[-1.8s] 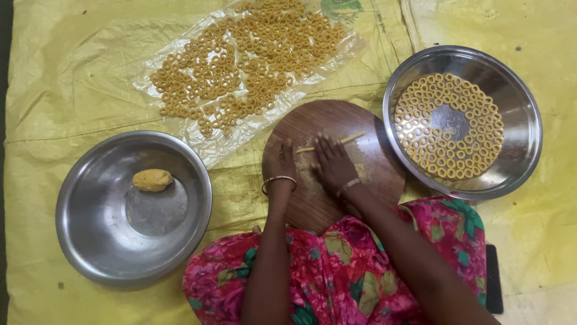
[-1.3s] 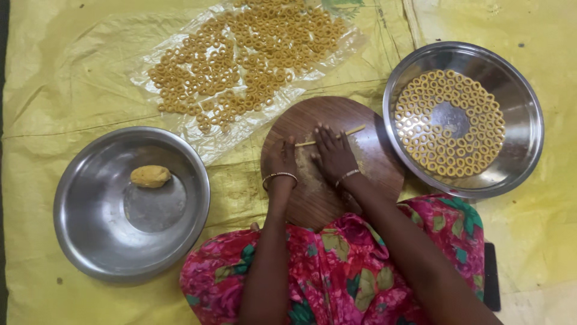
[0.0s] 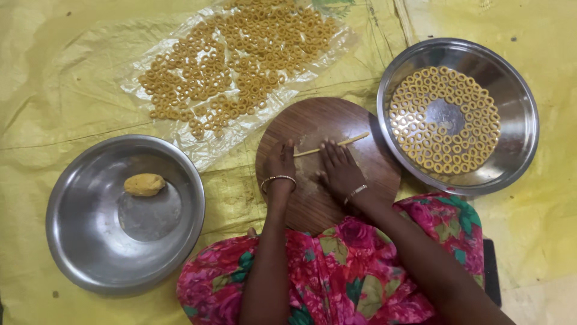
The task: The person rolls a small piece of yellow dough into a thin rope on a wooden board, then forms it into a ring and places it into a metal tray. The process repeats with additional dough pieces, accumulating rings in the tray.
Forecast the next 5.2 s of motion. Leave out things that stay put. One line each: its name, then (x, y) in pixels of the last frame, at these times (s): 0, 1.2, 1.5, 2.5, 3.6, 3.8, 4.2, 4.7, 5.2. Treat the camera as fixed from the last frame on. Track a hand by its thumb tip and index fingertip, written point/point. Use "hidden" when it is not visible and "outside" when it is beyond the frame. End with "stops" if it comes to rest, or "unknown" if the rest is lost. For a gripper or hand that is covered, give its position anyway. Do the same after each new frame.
yellow dough rope: (328, 146) (332, 147) (334, 147) (311, 148) (317, 146) (323, 156) (322, 148) (322, 144) (326, 146)
left hand: (292, 140)/(289, 142) (292, 143)/(289, 143) (299, 159)/(298, 151) (278, 161)/(278, 152) (283, 161)/(282, 155) (285, 157)/(282, 148) (282, 158)/(277, 141) (286, 159)/(281, 144) (287, 160)/(284, 148)
right hand: (319, 172)/(324, 145) (334, 164)/(333, 142) (346, 156)/(344, 140) (308, 161)/(311, 136) (317, 158)/(321, 132) (327, 178)/(327, 152) (327, 166)/(328, 141) (325, 155)/(327, 130) (329, 157)/(335, 131)

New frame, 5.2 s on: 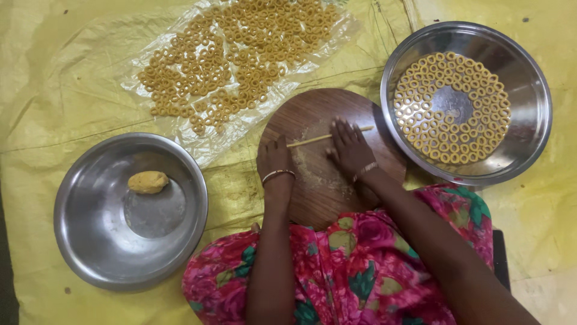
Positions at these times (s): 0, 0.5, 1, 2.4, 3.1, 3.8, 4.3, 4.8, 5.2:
yellow dough rope: (325, 137) (327, 140) (329, 143) (312, 151) (309, 147) (316, 144) (319, 144) (319, 144) (323, 148)
left hand: (285, 153)/(282, 140) (284, 149)/(284, 137) (283, 145)/(281, 137) (269, 157)/(265, 150) (271, 152)/(268, 148) (271, 152)/(268, 149) (276, 155)/(269, 151) (276, 155)/(268, 150) (272, 153)/(269, 148)
right hand: (328, 148)/(333, 122) (334, 155)/(336, 129) (340, 162)/(345, 134) (339, 159)/(333, 138) (322, 157)/(326, 130) (327, 155)/(336, 127) (333, 152)/(343, 125) (337, 149)/(345, 123) (350, 163)/(355, 136)

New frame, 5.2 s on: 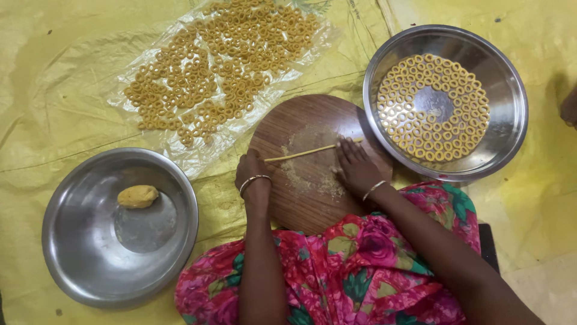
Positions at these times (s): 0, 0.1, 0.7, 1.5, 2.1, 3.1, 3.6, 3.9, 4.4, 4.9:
yellow dough rope: (309, 152) (307, 152) (305, 147) (304, 152) (284, 158) (290, 158) (292, 159) (292, 155) stops
left hand: (259, 159)/(256, 155) (257, 158)/(257, 156) (259, 160)/(256, 157) (252, 154)/(251, 148) (235, 164)/(231, 160) stops
right hand: (337, 165)/(341, 139) (330, 160)/(335, 133) (328, 141)/(336, 116) (352, 145)/(350, 140) (311, 164)/(309, 138) (326, 163)/(327, 139) (331, 164)/(333, 140) (328, 147)/(331, 124) (328, 144)/(334, 119) (332, 140)/(338, 116)

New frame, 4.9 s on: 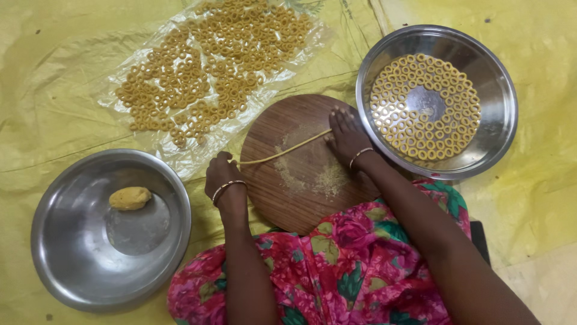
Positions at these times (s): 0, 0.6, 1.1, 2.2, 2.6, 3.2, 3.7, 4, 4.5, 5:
yellow dough rope: (288, 151) (289, 154) (274, 160) (281, 160) (282, 159) (282, 157) (285, 158) (283, 156) (285, 154) (276, 160)
left hand: (233, 161)/(229, 157) (230, 158)/(227, 152) (209, 165)/(204, 158) (217, 163)/(212, 157) stops
right hand: (327, 138)/(333, 113) (349, 134)/(349, 131) (329, 164)/(327, 141) (328, 161)/(335, 134) (334, 164)/(341, 138) (342, 160)/(346, 133) (360, 142)/(357, 126) (356, 148)/(349, 126) (361, 143)/(359, 123) (333, 147)/(332, 140)

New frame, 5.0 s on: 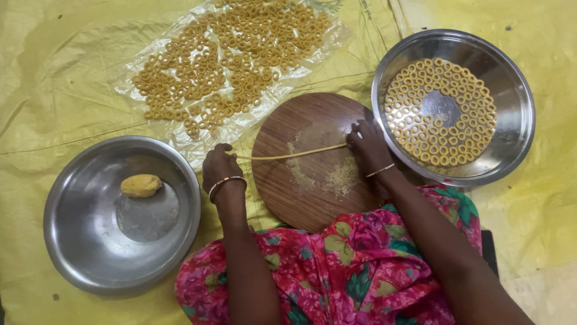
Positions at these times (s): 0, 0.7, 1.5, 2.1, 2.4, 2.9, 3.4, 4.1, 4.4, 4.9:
yellow dough rope: (292, 155) (311, 119) (329, 125) (324, 124) stops
left hand: (231, 155)/(228, 149) (272, 149)/(270, 144) (287, 142)/(289, 137) (379, 305)/(384, 281) outside/(386, 321) (309, 160)/(308, 167) (305, 148)/(304, 146) (310, 144)/(311, 140) stops
right hand: (349, 146)/(349, 138) (292, 169)/(286, 161) (330, 126)/(324, 131) (326, 161)/(329, 159) (339, 132)/(338, 132) (322, 171)/(321, 164) (327, 158)/(319, 152) (327, 148)/(326, 144) (326, 149)/(327, 142) (324, 150)/(323, 145)

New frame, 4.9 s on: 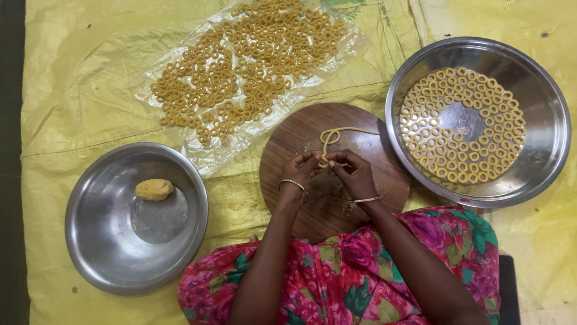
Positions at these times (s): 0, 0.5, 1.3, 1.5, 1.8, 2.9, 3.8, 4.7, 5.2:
small yellow dough ring: hidden hidden hidden (310, 160) (318, 165) (323, 167) (322, 158) (318, 158) (303, 166)
left hand: (317, 156)/(319, 154) (320, 161)/(320, 157) (304, 158)/(303, 153) (307, 154)/(305, 151) (315, 158)/(314, 156) (316, 163)/(320, 158) (313, 159)/(312, 152) (311, 158)/(308, 152) (305, 168)/(301, 161)
right hand: (330, 164)/(329, 158) (340, 155)/(335, 149) (328, 171)/(327, 160) (326, 174)/(321, 165) (325, 164)/(324, 159) (333, 163)/(328, 157) (330, 161)/(325, 159) (329, 158)/(326, 155) (313, 184)/(306, 171)

